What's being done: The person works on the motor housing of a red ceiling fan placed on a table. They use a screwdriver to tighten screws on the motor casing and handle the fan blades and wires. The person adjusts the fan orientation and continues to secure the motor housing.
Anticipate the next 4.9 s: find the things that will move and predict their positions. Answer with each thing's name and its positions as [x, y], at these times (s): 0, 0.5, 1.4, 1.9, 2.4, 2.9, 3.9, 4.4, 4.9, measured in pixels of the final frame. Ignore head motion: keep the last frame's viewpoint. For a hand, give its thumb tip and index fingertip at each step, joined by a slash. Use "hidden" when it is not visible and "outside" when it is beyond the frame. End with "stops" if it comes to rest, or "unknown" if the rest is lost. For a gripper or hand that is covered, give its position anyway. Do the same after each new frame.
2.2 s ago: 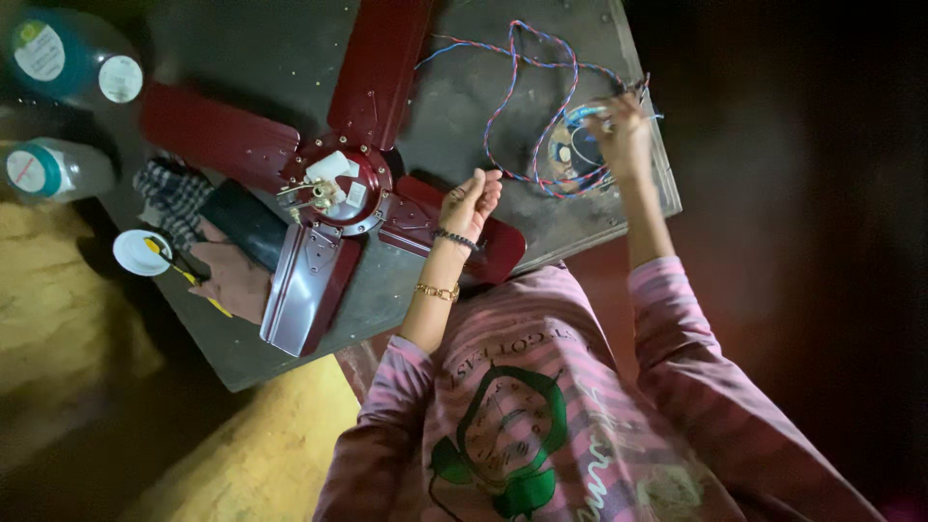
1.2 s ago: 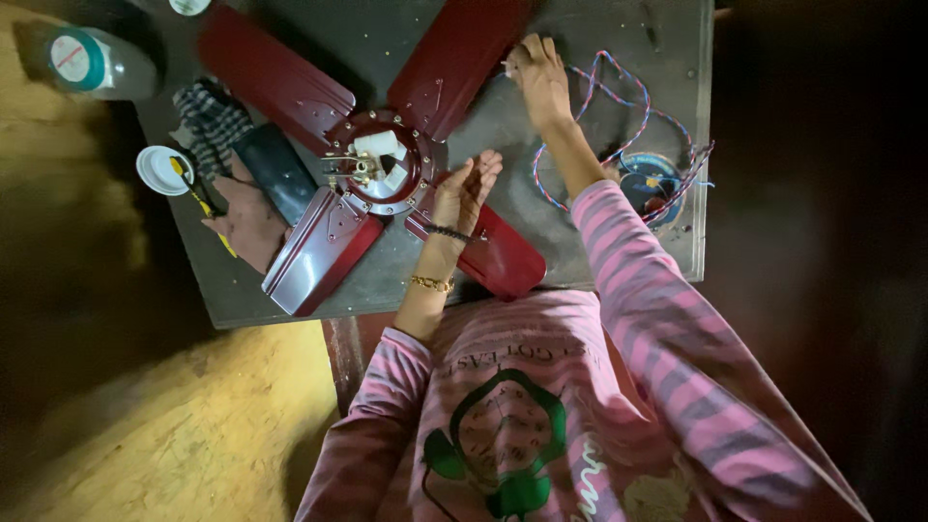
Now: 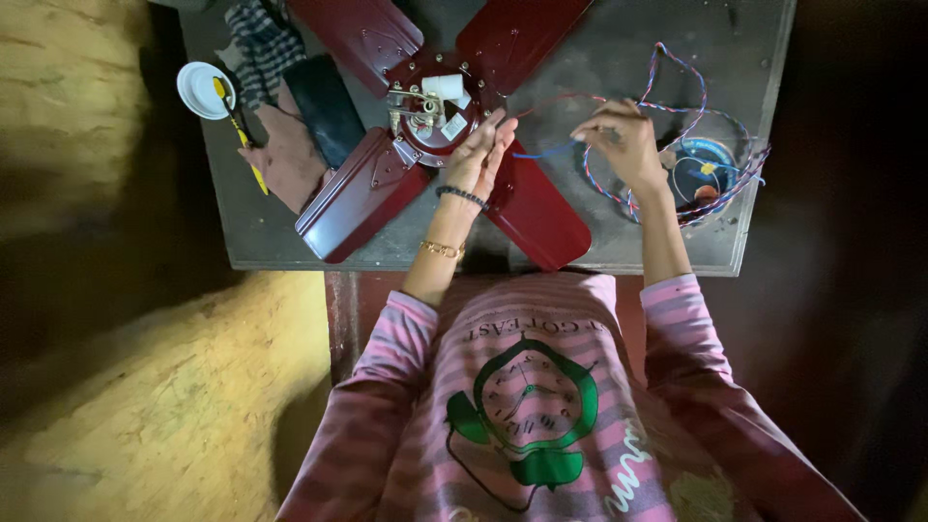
red ceiling fan: [441, 110] [441, 110] [441, 110] [441, 110] [575, 108] [574, 114] [577, 119] [580, 120] [584, 117]
twisted red and blue wire: [664, 138] [731, 140] [729, 130] [770, 122] [852, 126] [847, 133] [831, 144] stops
left hand: [487, 130]/[497, 113] [488, 156]/[491, 149] [501, 155]/[500, 159] [494, 151]/[495, 152] [472, 143]/[475, 144] [470, 146]/[468, 142] [469, 149]/[464, 151] stops
right hand: [579, 138]/[579, 131] [579, 117]/[580, 112] [513, 167]/[509, 145] [517, 154]/[519, 143] [518, 126]/[521, 119] [508, 133]/[511, 123] [507, 136]/[508, 131] [505, 139]/[507, 130] [498, 132]/[502, 125]

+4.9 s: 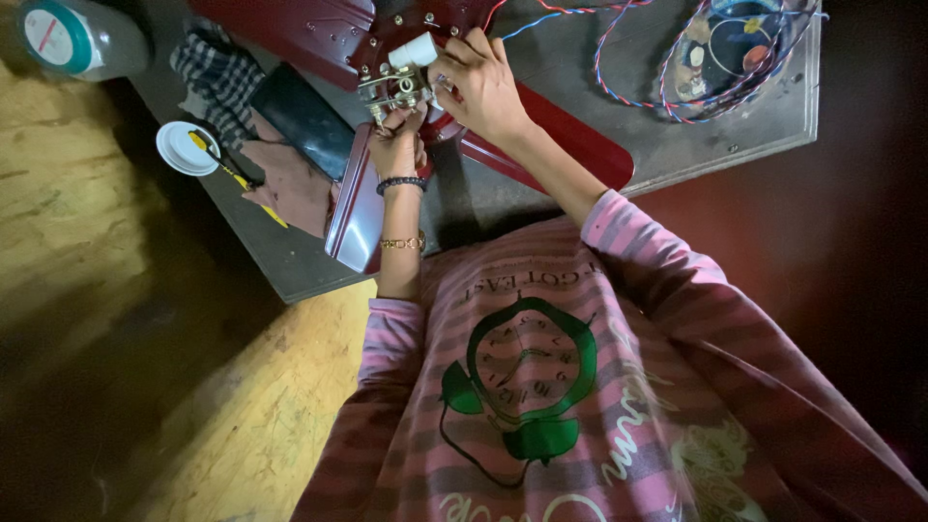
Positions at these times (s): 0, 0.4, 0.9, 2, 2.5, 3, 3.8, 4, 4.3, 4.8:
red ceiling fan: [416, 80] [412, 81] [410, 75] [408, 74] [405, 74] [401, 71] stops
left hand: [421, 107]/[420, 112] [419, 108]/[416, 106] [413, 105]/[412, 107] [418, 106]/[417, 106] [413, 106]/[413, 111] [410, 103]/[406, 112] [409, 103]/[404, 106] stops
right hand: [440, 87]/[439, 78] [435, 91]/[435, 80] [433, 91]/[436, 80] [439, 90]/[438, 81] [432, 86]/[433, 78] [432, 89]/[433, 80] [434, 84]/[426, 64] [430, 81]/[432, 71] [426, 82]/[431, 74] [426, 74]/[430, 65]

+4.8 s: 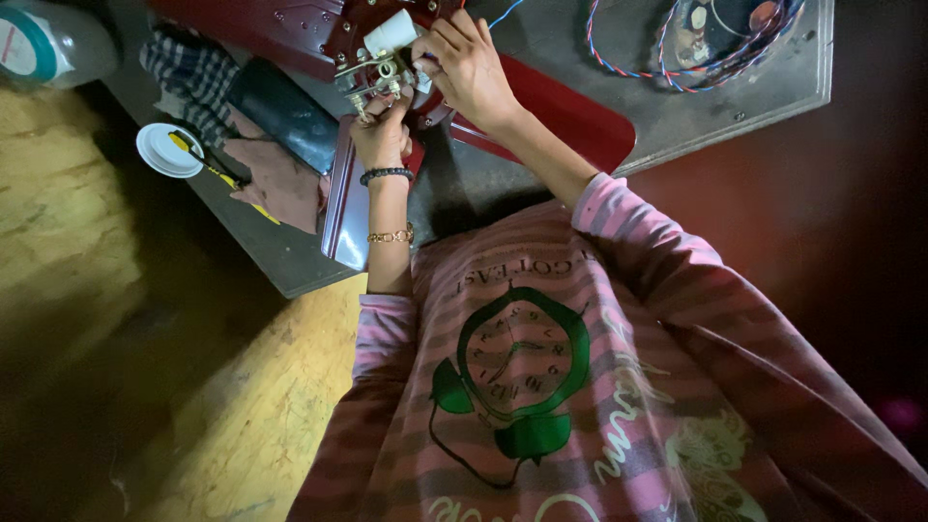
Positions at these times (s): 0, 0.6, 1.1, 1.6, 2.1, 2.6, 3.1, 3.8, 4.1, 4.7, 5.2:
red ceiling fan: [396, 57] [383, 52] [368, 59] [407, 59] [399, 65] [396, 60] [393, 62] [393, 63] [395, 64] [394, 63] [370, 41]
twisted red and blue wire: [666, 36] [663, 31] [646, 40] [675, 55] [661, 59] [656, 60] [654, 64] [654, 69] [653, 70] [649, 65] [637, 58]
left hand: [406, 91]/[402, 94] [405, 89]/[394, 88] [382, 93]/[374, 90] [392, 92]/[387, 85] [385, 96]/[371, 87] [379, 91]/[377, 98] [384, 92]/[377, 96] [381, 98]/[378, 96] [384, 98]/[382, 96] [382, 98]/[378, 97] [388, 112]/[387, 113]
right hand: [421, 65]/[424, 56] [433, 54]/[436, 46] [480, 22]/[480, 8] [466, 53]/[470, 42] [434, 92]/[439, 85] [419, 82]/[427, 77] [417, 86]/[418, 80] [409, 87]/[415, 78] [406, 86]/[410, 77] [403, 90]/[407, 76] [409, 96]/[411, 84]

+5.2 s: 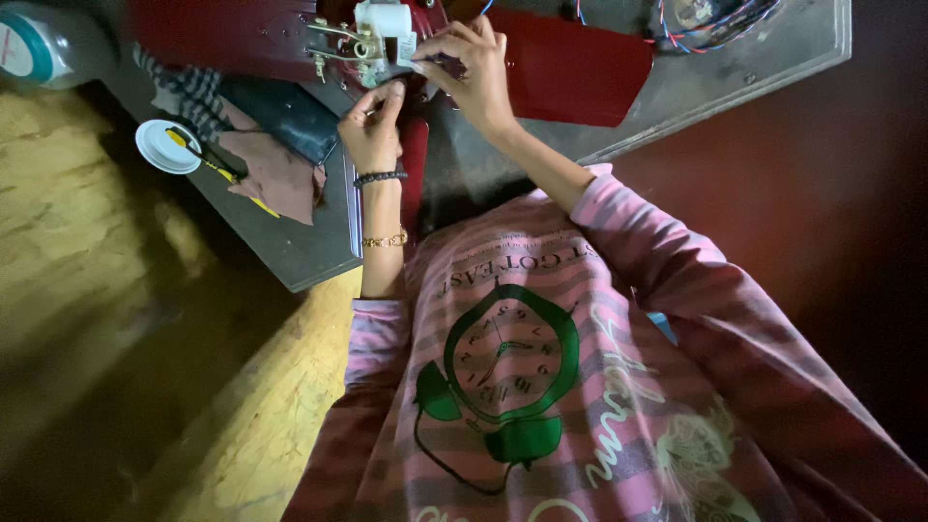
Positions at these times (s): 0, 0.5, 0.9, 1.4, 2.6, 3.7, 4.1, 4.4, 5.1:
twisted red and blue wire: [663, 23] [657, 17] [647, 12] [650, 10] [648, 12] [653, 27] [642, 19] [639, 12] [635, 11]
left hand: [398, 86]/[397, 88] [434, 74]/[435, 78] [431, 67]/[434, 66] [435, 54]/[442, 56] [432, 39]/[438, 31] [450, 33]/[451, 29] [445, 35]/[445, 33] stops
right hand: [417, 70]/[418, 57] [445, 75]/[444, 61] [446, 71]/[446, 57] [451, 54]/[452, 45] [457, 33]/[460, 29] [464, 38]/[468, 30] [453, 41]/[457, 26] [449, 38]/[455, 29] [448, 39]/[450, 29]

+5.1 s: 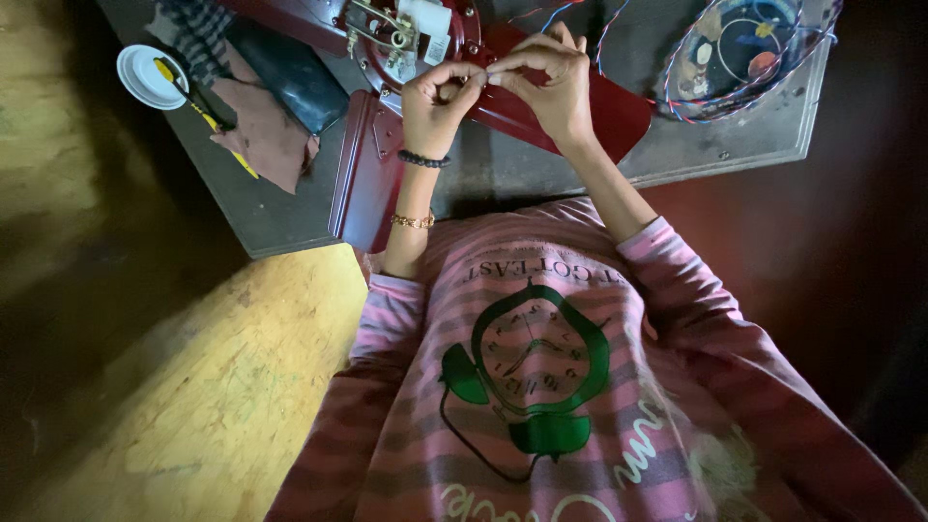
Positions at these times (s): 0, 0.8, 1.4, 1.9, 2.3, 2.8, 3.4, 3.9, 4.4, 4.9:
red ceiling fan: [418, 32] [418, 32] [418, 32] [427, 22] [429, 27] [432, 25] stops
twisted red and blue wire: [670, 58] [666, 58] [678, 54] [682, 40] [688, 34] [690, 32] [694, 32] [696, 31] [699, 37] [693, 38]
left hand: [480, 78]/[481, 76] [483, 80]/[481, 76] [470, 89]/[473, 77] [413, 67]/[416, 62] [415, 63]/[418, 60] [418, 63]/[422, 58] [419, 61]/[424, 61] [419, 67]/[422, 59] [428, 65]/[429, 62] [425, 68]/[430, 61]
right hand: [491, 78]/[495, 68] [497, 78]/[500, 67] [500, 67]/[506, 63] [448, 47]/[452, 40] [439, 50]/[447, 46] [441, 47]/[447, 43] [441, 54]/[448, 44] [444, 52]/[449, 44] [443, 53]/[449, 43] [447, 58]/[457, 34]

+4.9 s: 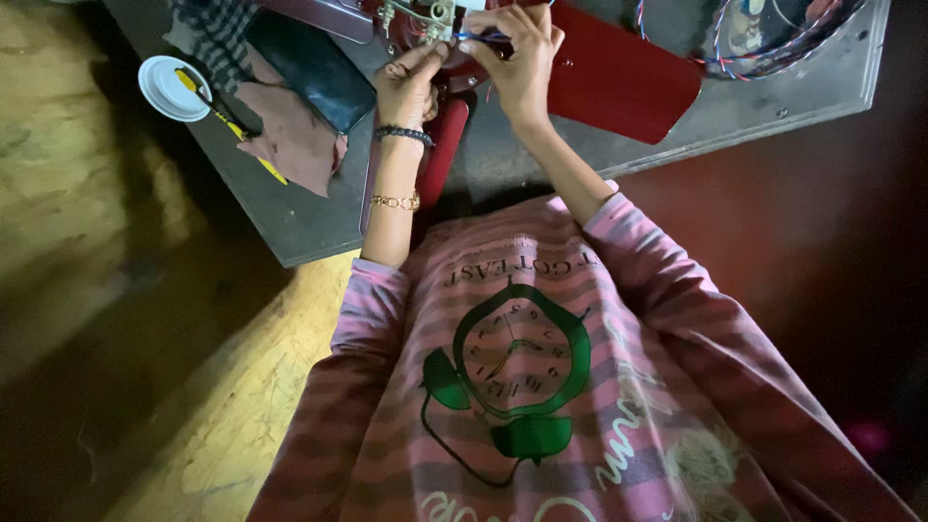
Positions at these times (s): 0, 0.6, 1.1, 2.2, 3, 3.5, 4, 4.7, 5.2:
red ceiling fan: [448, 15] [480, 3] [480, 3] [480, 3] [465, 25] [467, 28] [469, 30] [474, 39] [471, 43]
twisted red and blue wire: [716, 38] [745, 55] stops
left hand: [437, 54]/[442, 47] [396, 72]/[426, 64] [414, 83]/[483, 66] [480, 92]/[486, 87] [441, 64]/[391, 6] [446, 47]/outside [453, 50]/outside [457, 57]/[406, 9] [457, 57]/[404, 10]
right hand: [459, 46]/[470, 20] [510, 88]/[515, 76] [479, 123]/[484, 106] [492, 98]/[490, 78] [496, 83]/[503, 74] [490, 78]/[498, 71] [489, 69]/[499, 64] [484, 68]/[493, 63] [482, 68]/[504, 60]

